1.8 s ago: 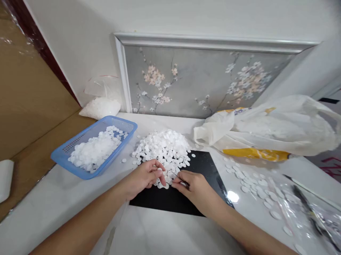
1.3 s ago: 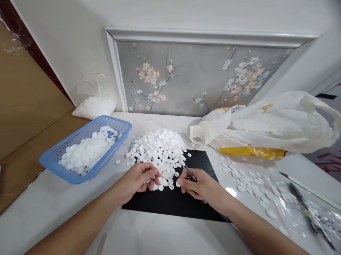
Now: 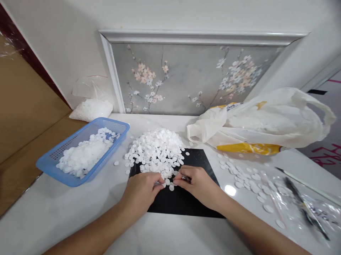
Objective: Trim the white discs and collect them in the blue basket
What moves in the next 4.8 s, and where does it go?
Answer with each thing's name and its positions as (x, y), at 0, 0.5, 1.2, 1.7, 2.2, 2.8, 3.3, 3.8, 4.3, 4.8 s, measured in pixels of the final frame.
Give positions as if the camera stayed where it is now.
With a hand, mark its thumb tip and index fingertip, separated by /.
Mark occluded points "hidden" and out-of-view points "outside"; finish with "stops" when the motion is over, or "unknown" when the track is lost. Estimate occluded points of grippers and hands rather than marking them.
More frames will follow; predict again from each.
small metal thread snips: (186, 178) (190, 171) (187, 181) (191, 170) (190, 170) (190, 172) (180, 179) (184, 173) (189, 171) (191, 170)
left hand: (161, 184)/(164, 187) (163, 184)/(162, 187) (159, 180)/(152, 179) (163, 173)/(167, 182) (164, 179)/(168, 179) (165, 178)/(166, 184) (160, 171)/(155, 179) (158, 168)/(157, 179) (169, 185)/(173, 187) (165, 177)/(164, 181)
right hand: (175, 179)/(178, 187) (175, 174)/(184, 181) (178, 185)/(180, 187) (177, 174)/(184, 181) (178, 177)/(182, 180) (176, 175)/(179, 177) (170, 179)/(170, 182) (172, 175)/(176, 181) (175, 173)/(181, 178) (179, 175)/(183, 174)

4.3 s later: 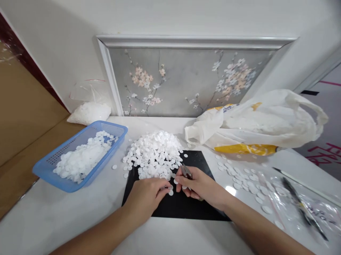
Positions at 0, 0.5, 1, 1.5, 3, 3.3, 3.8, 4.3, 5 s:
small metal thread snips: (188, 174) (189, 172) (181, 184) (180, 183) (195, 193) (195, 187) (176, 189) stops
small white disc: hidden (171, 189) (171, 191) (168, 193) (180, 198) (178, 193) (169, 191) stops
handful of white discs: hidden hidden (149, 186) (155, 209) hidden hidden hidden hidden hidden
left hand: (168, 188)/(172, 190) (164, 180)/(162, 184) (156, 179)/(157, 185) (164, 181)/(172, 197) (187, 207)/(189, 193) (178, 195)/(177, 196) (173, 188)/(172, 179) (171, 186)/(171, 180) (172, 187)/(174, 190)
right hand: (173, 176)/(180, 181) (178, 179)/(182, 177) (172, 189)/(173, 191) (166, 189)/(172, 193) (181, 195)/(185, 201) (181, 180)/(183, 197) (183, 192)/(171, 175) (184, 194)/(172, 179) (184, 196)/(172, 180)

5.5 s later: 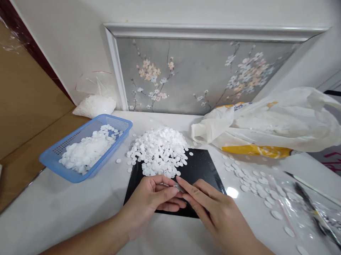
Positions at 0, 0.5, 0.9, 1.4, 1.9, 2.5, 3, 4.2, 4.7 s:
small metal thread snips: (181, 189) (181, 189) (181, 189) (185, 185) (181, 191) (181, 193) (227, 185) hidden hidden
left hand: (180, 186)/(179, 188) (180, 187)/(181, 190) (180, 187)/(179, 189) (179, 186)/(178, 189) (182, 189)/(180, 192) (181, 192)/(182, 195) (183, 195)/(182, 195) (178, 189)/(175, 189) (149, 177)/(151, 178)
right hand: (189, 196)/(175, 179) (191, 196)/(176, 178) (191, 196)/(177, 179) (194, 193)/(180, 175) (191, 197)/(176, 180) (193, 200)/(177, 183) (211, 172)/(200, 157) (207, 180)/(207, 186) (246, 163)/(242, 163)

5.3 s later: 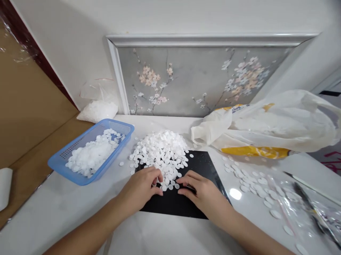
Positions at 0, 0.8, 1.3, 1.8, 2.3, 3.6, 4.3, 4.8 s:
small metal thread snips: (189, 188) (188, 188) (187, 182) (194, 176) (179, 184) (178, 186) stops
handful of white discs: hidden hidden hidden (171, 197) (165, 192) stops
left hand: (160, 190)/(161, 186) (170, 188)/(169, 191) (177, 183)/(177, 186) (179, 185)/(179, 186) (174, 181)/(175, 182) (177, 184)/(177, 187) stops
right hand: (182, 187)/(177, 185) (181, 186)/(178, 187) (180, 185)/(182, 195) (187, 175)/(184, 178) (186, 189)/(174, 174) (187, 191)/(173, 178) stops

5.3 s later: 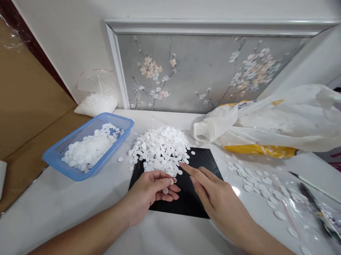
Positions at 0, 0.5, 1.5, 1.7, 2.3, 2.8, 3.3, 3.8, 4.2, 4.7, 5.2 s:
small metal thread snips: (192, 179) (196, 194) (189, 174) (191, 178) (201, 170) (194, 182) (195, 172) (185, 180) (190, 170) (185, 171) (188, 174)
handful of white discs: (166, 191) (169, 192) hidden hidden (158, 183) hidden hidden hidden hidden hidden hidden
left hand: (174, 178)/(175, 182) (173, 177)/(176, 179) (160, 162)/(163, 164) (155, 158)/(154, 176) (163, 165)/(168, 172) (155, 165)/(160, 167) (163, 186)/(165, 188) (167, 171)/(161, 177) (160, 169)/(156, 167) (159, 177)/(164, 182) (163, 177)/(166, 181)
right hand: (194, 178)/(180, 163) (183, 186)/(183, 197) (183, 172)/(181, 173) (184, 174)/(183, 181) (186, 173)/(191, 180) (183, 182)/(184, 185) (183, 174)/(187, 179) (178, 181)/(179, 184) (179, 170)/(183, 177) (174, 174)/(174, 174) (177, 174)/(177, 180)

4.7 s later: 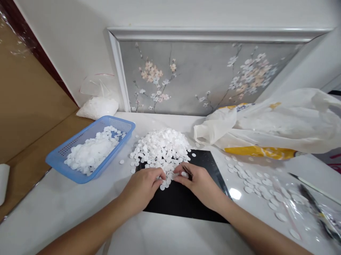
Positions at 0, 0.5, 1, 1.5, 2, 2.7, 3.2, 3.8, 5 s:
small metal thread snips: (188, 173) (191, 176) (193, 168) (189, 175) (189, 176) (188, 176) (195, 167) (194, 172) (193, 172)
left hand: (162, 179)/(167, 184) (166, 179)/(169, 183) (167, 175)/(163, 181) (165, 174)/(161, 181) (174, 174)/(172, 189) (167, 177)/(154, 179) (166, 172)/(167, 180) (163, 168)/(165, 174) (169, 174)/(165, 182)
right hand: (176, 176)/(177, 176) (179, 176)/(179, 182) (181, 171)/(188, 180) (176, 177)/(178, 183) (172, 181)/(177, 188) (179, 175)/(177, 176) (182, 164)/(188, 174) (182, 175)/(182, 177) (179, 173)/(183, 180)

